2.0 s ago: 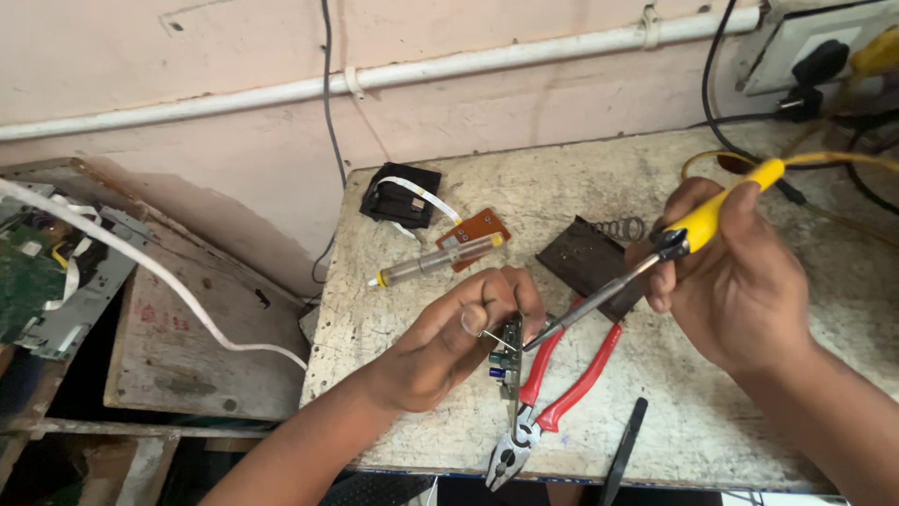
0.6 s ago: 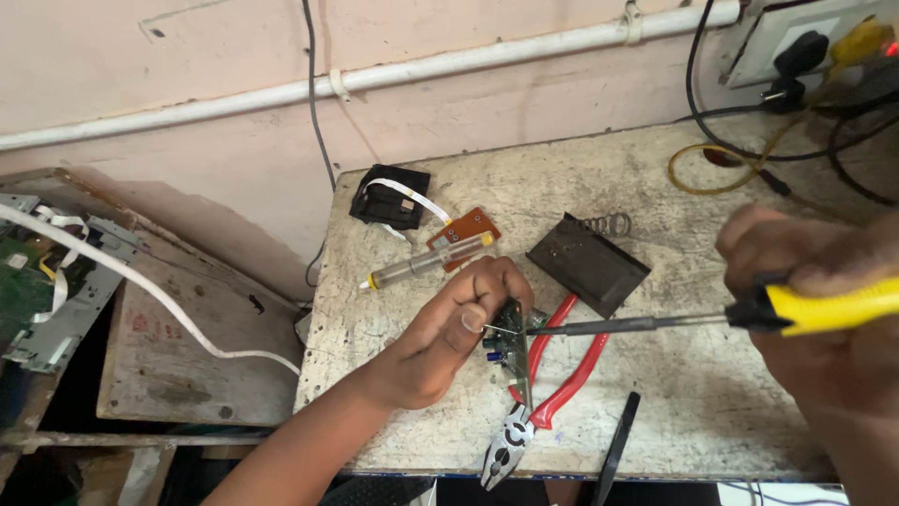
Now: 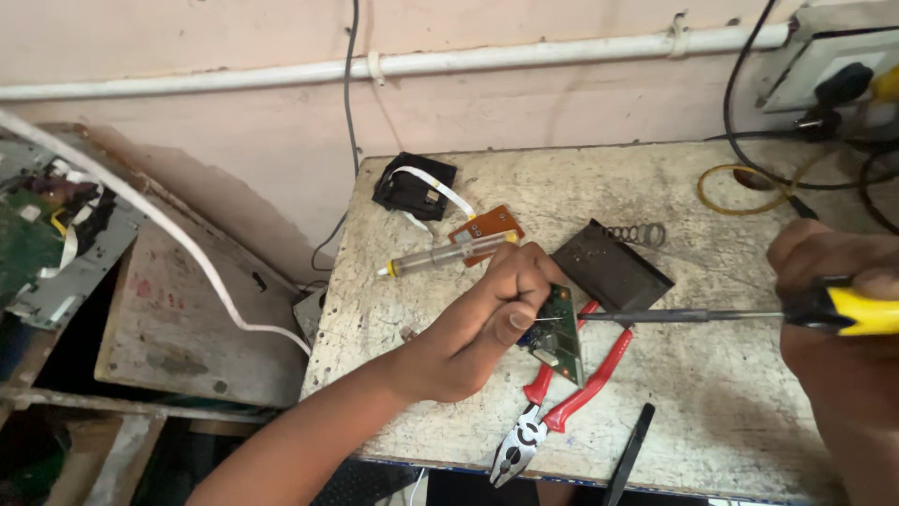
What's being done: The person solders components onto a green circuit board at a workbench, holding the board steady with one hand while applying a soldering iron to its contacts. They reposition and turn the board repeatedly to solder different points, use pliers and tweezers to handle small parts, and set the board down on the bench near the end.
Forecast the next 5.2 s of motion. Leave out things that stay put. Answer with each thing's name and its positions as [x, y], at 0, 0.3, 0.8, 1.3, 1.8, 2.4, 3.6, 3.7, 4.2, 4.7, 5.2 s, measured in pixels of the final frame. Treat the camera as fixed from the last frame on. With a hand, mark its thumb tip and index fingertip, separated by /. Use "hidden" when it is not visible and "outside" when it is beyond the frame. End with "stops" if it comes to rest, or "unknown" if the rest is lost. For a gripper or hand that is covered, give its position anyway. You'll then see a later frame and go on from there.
yellow soldering iron: [812, 308] [822, 294] [820, 288] [817, 290] [817, 290] [757, 263] [652, 263] [654, 260] [661, 241] [702, 207] [715, 207]
green circuit board: [558, 335] [552, 324] [547, 312] [549, 309] [552, 315] [546, 342] [561, 296] [559, 290] [553, 282] [574, 282] [589, 285]
short piece of solder wire: [546, 319] [543, 310] [542, 301] [544, 299] [545, 305] [534, 328] [555, 299] [559, 295] [547, 291] [515, 271] [538, 276]
left hand: [526, 315]/[527, 322] [533, 310]/[522, 318] [532, 305]/[527, 306] [535, 305]/[527, 305] [537, 304]/[525, 310] [510, 318]/[516, 327] [547, 307]/[540, 301] [549, 305]/[544, 302] [528, 297]/[528, 299] [491, 268]/[496, 279] [516, 278]/[516, 285]
right hand: [892, 336]/[844, 292] [895, 308]/[837, 296] outside/[837, 288] outside/[840, 270] outside/[833, 273] [889, 240]/[793, 270] [598, 330]/[660, 292] [598, 325]/[664, 288] [608, 306]/[675, 271] [662, 275]/[738, 237] [673, 279]/[753, 236]

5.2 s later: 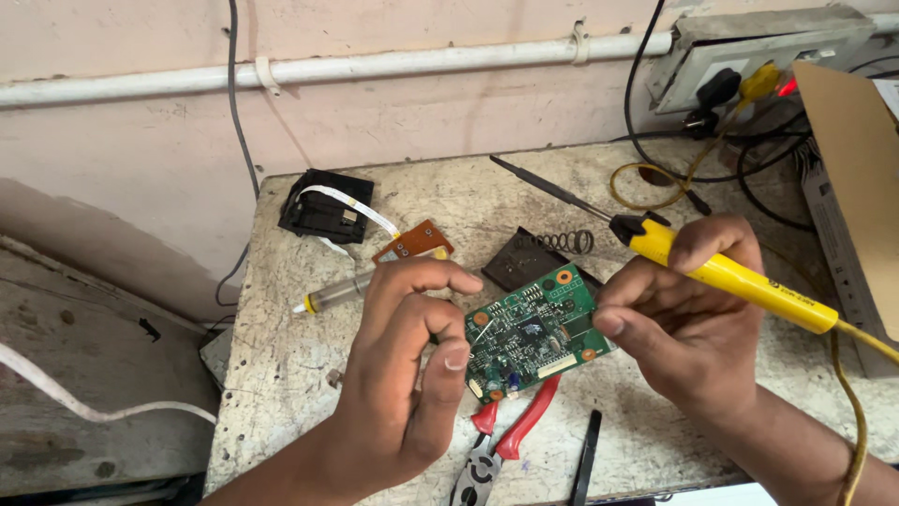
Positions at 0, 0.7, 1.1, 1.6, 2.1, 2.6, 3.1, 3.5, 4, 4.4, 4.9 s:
yellow soldering iron: [643, 236] [639, 232] [649, 246] [641, 237] [620, 237] [712, 300] [851, 434] [880, 478] [868, 333] [828, 291] [879, 362]
green circuit board: [534, 333] [532, 337] [530, 339] [538, 335] [529, 338] [551, 390] [590, 394] [613, 389] [604, 385] [605, 385] [598, 370]
short piece of solder wire: [480, 335] [506, 342] [510, 337] [533, 341] [528, 345] hidden hidden hidden hidden hidden hidden
left hand: [458, 342]/[457, 344] [485, 360]/[476, 346] [491, 356]/[483, 344] [511, 364]/[502, 344] [506, 365]/[494, 351] [531, 444]/[527, 430] [559, 438]/[563, 420] [565, 423]/[591, 415] [559, 481]/[580, 495] [523, 433]/[524, 430] [546, 439]/[559, 405]
right hand: [613, 311]/[682, 263] [610, 311]/[676, 255] [603, 329]/[685, 274] [602, 314]/[674, 262] [596, 314]/[657, 262] [635, 383]/[726, 330] [682, 439]/[692, 414] [703, 445]/[705, 434] [703, 357]/[825, 392] [725, 349]/[878, 355] [713, 409]/[881, 467]

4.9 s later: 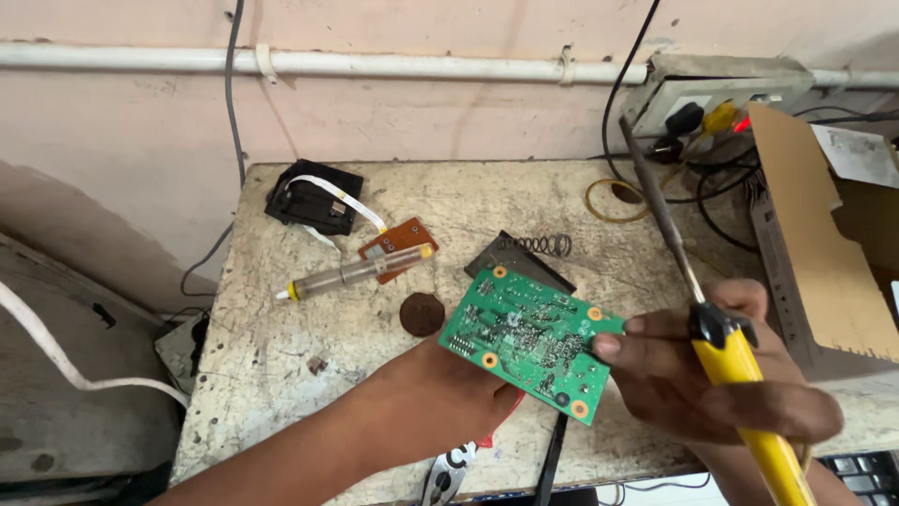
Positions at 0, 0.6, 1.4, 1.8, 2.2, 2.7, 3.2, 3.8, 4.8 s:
yellow soldering iron: [716, 332] [681, 405] [684, 431] [644, 443] [674, 357] [706, 266] [687, 262] [685, 264] [680, 273]
green circuit board: [531, 339] [533, 312] [536, 324] [508, 355] [432, 265] [424, 267] [425, 276] [433, 291] [427, 300]
left hand: [491, 407]/[504, 380] [541, 425]/[548, 388] [550, 436]/[533, 380] [489, 315]/[501, 310] [400, 240]/[400, 238] [377, 236]/[384, 240] [384, 252]/[384, 248] [396, 279]/[395, 261] [386, 287]/[389, 270]
right hand: [613, 371]/[707, 400] [635, 423]/[647, 430] [639, 442]/[645, 452] [620, 464]/[598, 448] [750, 366]/[753, 327] [745, 292]/[724, 263] [754, 284]/[721, 263] [760, 282]/[714, 267] [772, 276]/[708, 274]

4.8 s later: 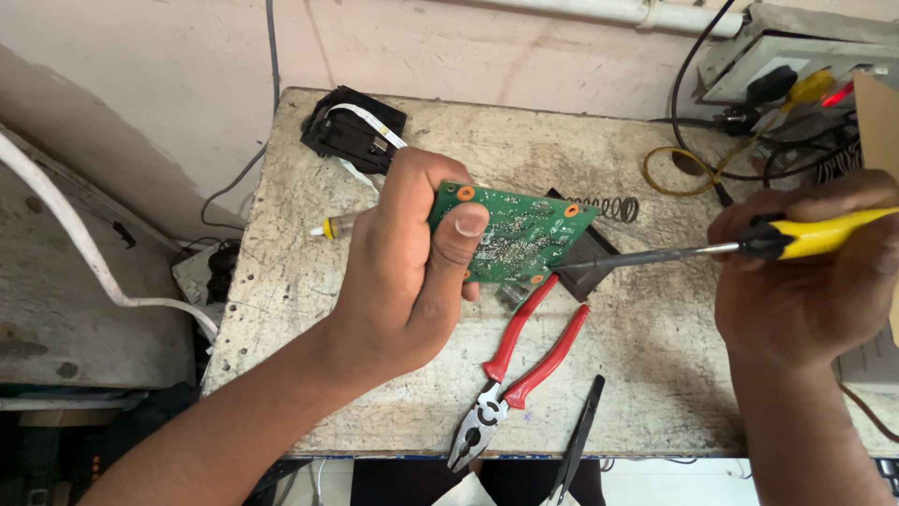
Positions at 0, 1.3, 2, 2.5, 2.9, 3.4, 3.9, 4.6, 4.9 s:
yellow soldering iron: [767, 240] [791, 254] [788, 254] [780, 250] [770, 247] [803, 231] [776, 227] [776, 228] [767, 235]
green circuit board: [511, 235] [509, 224] [507, 224] [505, 225] [504, 224] [492, 207] [500, 212] [508, 220] [507, 234]
left hand: [475, 214]/[466, 201] [467, 188]/[459, 189] [460, 191]/[457, 190] [453, 187]/[453, 198] [454, 195]/[454, 202] [428, 175]/[429, 176] [443, 181]/[440, 173] [453, 189]/[450, 194] [454, 208]/[451, 205]
right hand: [883, 250]/[798, 244] outside/[824, 256] outside/[821, 256] outside/[814, 255] outside/[797, 255] outside/[812, 247] outside/[800, 239] outside/[800, 240] [896, 234]/[789, 250]

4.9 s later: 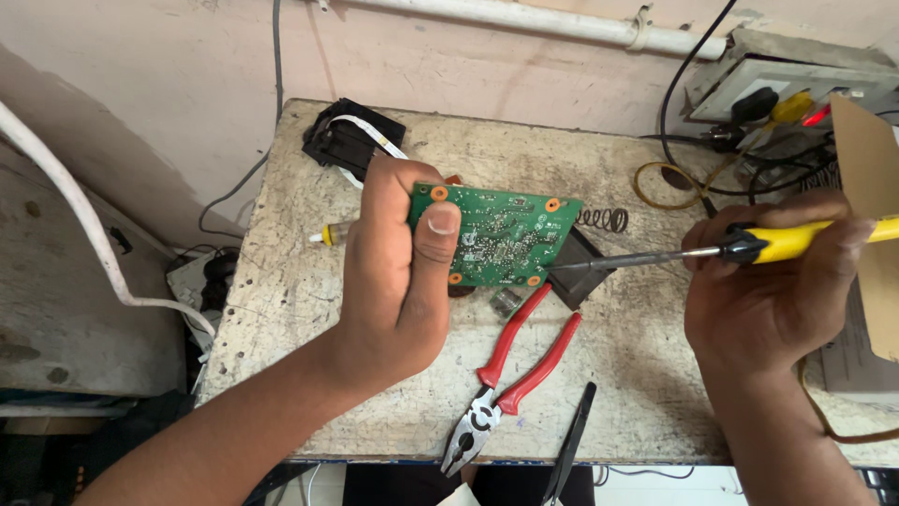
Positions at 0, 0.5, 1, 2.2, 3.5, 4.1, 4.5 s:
yellow soldering iron: [744, 246] [744, 246] [745, 247] [630, 274] [572, 290] [683, 249] [753, 245]
green circuit board: [493, 236] [494, 239] [497, 243] [470, 205] [462, 203] [465, 200] [469, 287]
left hand: [442, 209]/[441, 209] [442, 212]/[443, 215] [447, 218]/[447, 222] [423, 175]/[419, 173] [417, 173]/[415, 169] [425, 167]/[416, 160] [472, 238]/[466, 240]
right hand: [863, 245]/[765, 260] [862, 241]/[764, 258] [861, 237]/[765, 257] [679, 291]/[672, 269] [602, 296]/[587, 281] [699, 236]/[697, 243] [792, 210]/[779, 228]

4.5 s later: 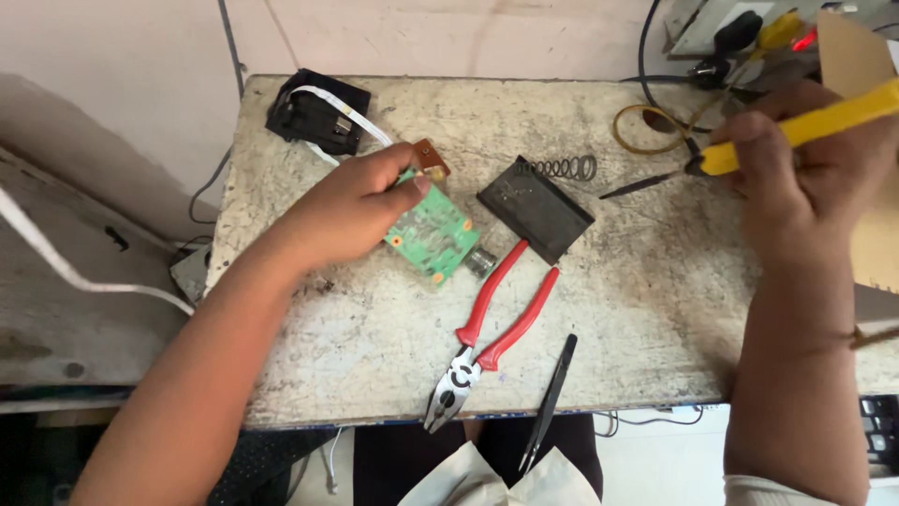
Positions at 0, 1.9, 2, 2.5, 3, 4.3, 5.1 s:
yellow soldering iron: [709, 162] [700, 218] [687, 211] [654, 199] [666, 191] [710, 146] outside
green circuit board: [427, 229] [433, 329] stops
right hand: [744, 119]/[736, 141] [751, 185]/[706, 187] [740, 180]/[699, 182] [696, 168]/[665, 175] [713, 161]/[677, 168] [758, 115]/[716, 139] outside

